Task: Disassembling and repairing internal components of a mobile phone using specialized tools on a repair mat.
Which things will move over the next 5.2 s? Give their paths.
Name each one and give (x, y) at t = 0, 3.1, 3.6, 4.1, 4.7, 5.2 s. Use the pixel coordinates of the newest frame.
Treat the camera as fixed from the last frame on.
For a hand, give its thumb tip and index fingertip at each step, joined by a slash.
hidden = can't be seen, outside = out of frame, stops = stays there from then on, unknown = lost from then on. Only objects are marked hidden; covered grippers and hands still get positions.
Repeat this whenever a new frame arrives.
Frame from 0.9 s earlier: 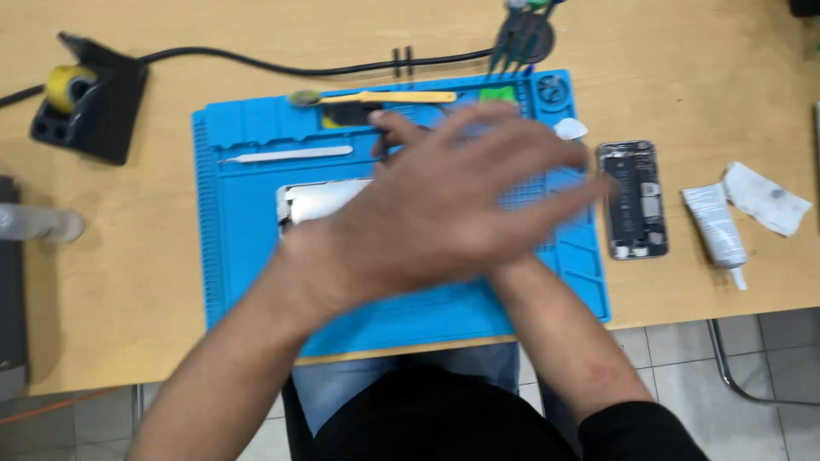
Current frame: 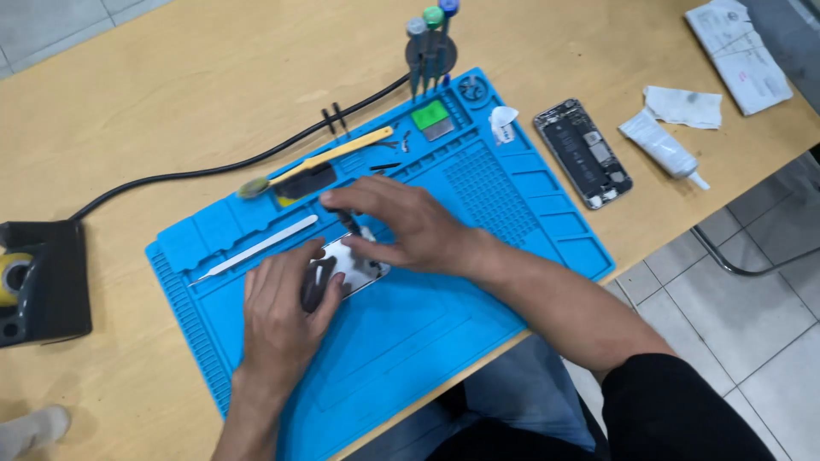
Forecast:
black precision screwdriver: (348, 224) (345, 204) (357, 182) (341, 217) (350, 211) (415, 172)
left hand: (342, 277)/(324, 244) (370, 195)/(328, 192) (382, 178)/(341, 171) (356, 222)/(336, 198) (375, 226)/(341, 187) (437, 183)/(385, 144)

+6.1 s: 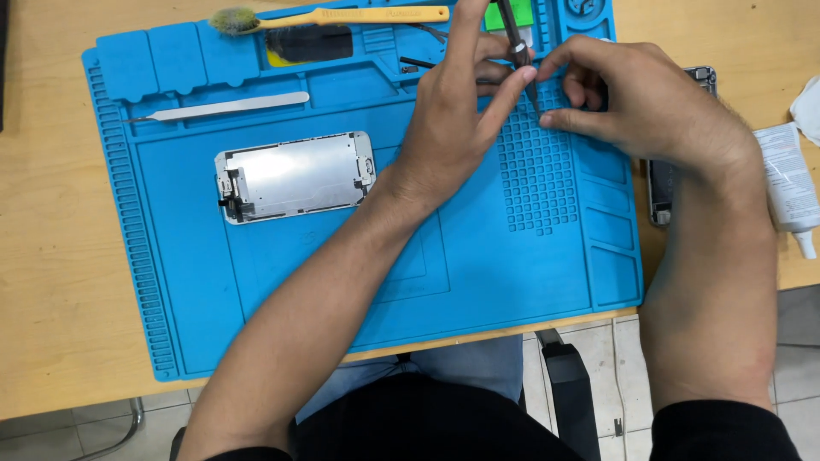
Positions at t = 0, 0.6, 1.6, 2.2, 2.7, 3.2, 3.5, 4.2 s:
black precision screwdriver: (518, 49) (484, 64) (315, 111) (317, 113) (332, 72) (319, 95) (312, 109) (338, 140)
left hand: (533, 75)/outside (503, 91)/(443, 3) (352, 140)/(285, 79) (352, 139)/(291, 80) (361, 131)/(331, 76) (352, 134)/(335, 66) (345, 130)/(309, 46) (307, 142)/(331, 70)
right hand: (545, 126)/(542, 84) (549, 125)/(534, 65) (580, 96)/(557, 39) (573, 90)/(555, 39) (571, 86)/(556, 36) (551, 73)/(538, 41) (550, 56)/(542, 33) (369, 141)/(377, 58)

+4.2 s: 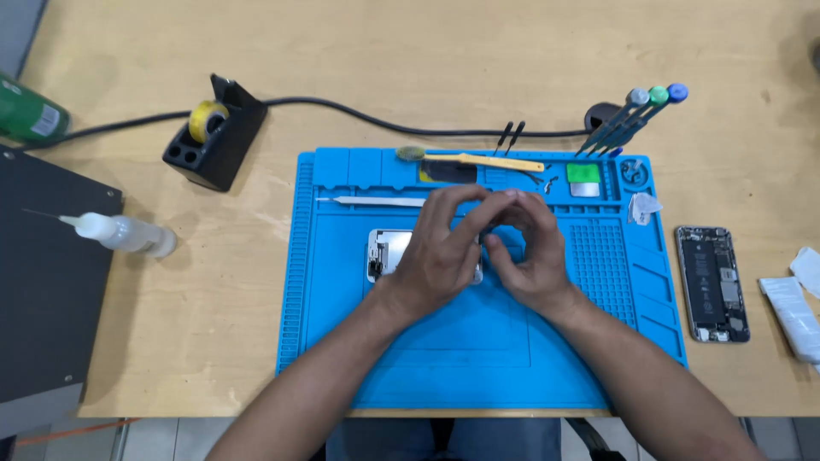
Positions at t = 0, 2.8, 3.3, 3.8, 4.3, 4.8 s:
black precision screwdriver: (487, 232) (503, 207) (550, 198) (507, 212) stops
left hand: (476, 230)/(512, 193) (362, 154)/(362, 149) (366, 153)/(363, 152) (369, 155)/(369, 154) stops
right hand: (493, 236)/(521, 187) (491, 229)/(530, 182) (522, 216)/(543, 171) (488, 236)/(530, 191) (487, 236)/(527, 192) (495, 229)/(527, 199)

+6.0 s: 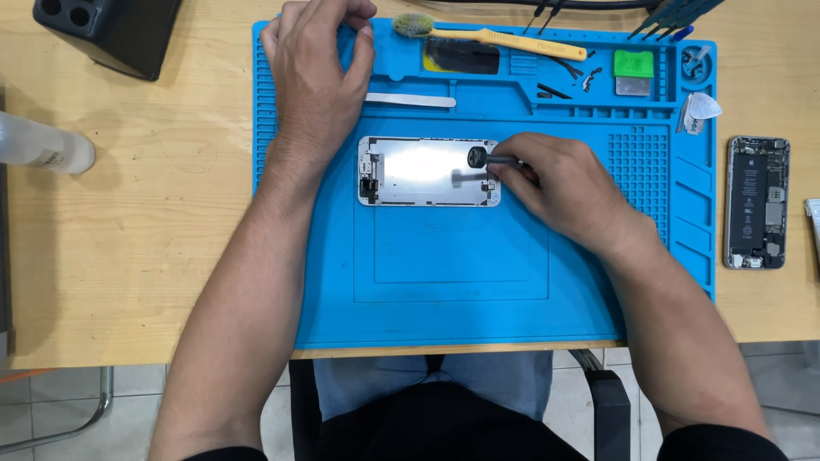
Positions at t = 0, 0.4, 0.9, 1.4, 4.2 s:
black precision screwdriver: (505, 160) (493, 158) (493, 149) (750, 92) (547, 134)
right hand: (496, 171)/(493, 159) (495, 170)/(502, 155) (495, 159)/(503, 149) (699, 98)/(701, 103) (524, 145)/(579, 92)

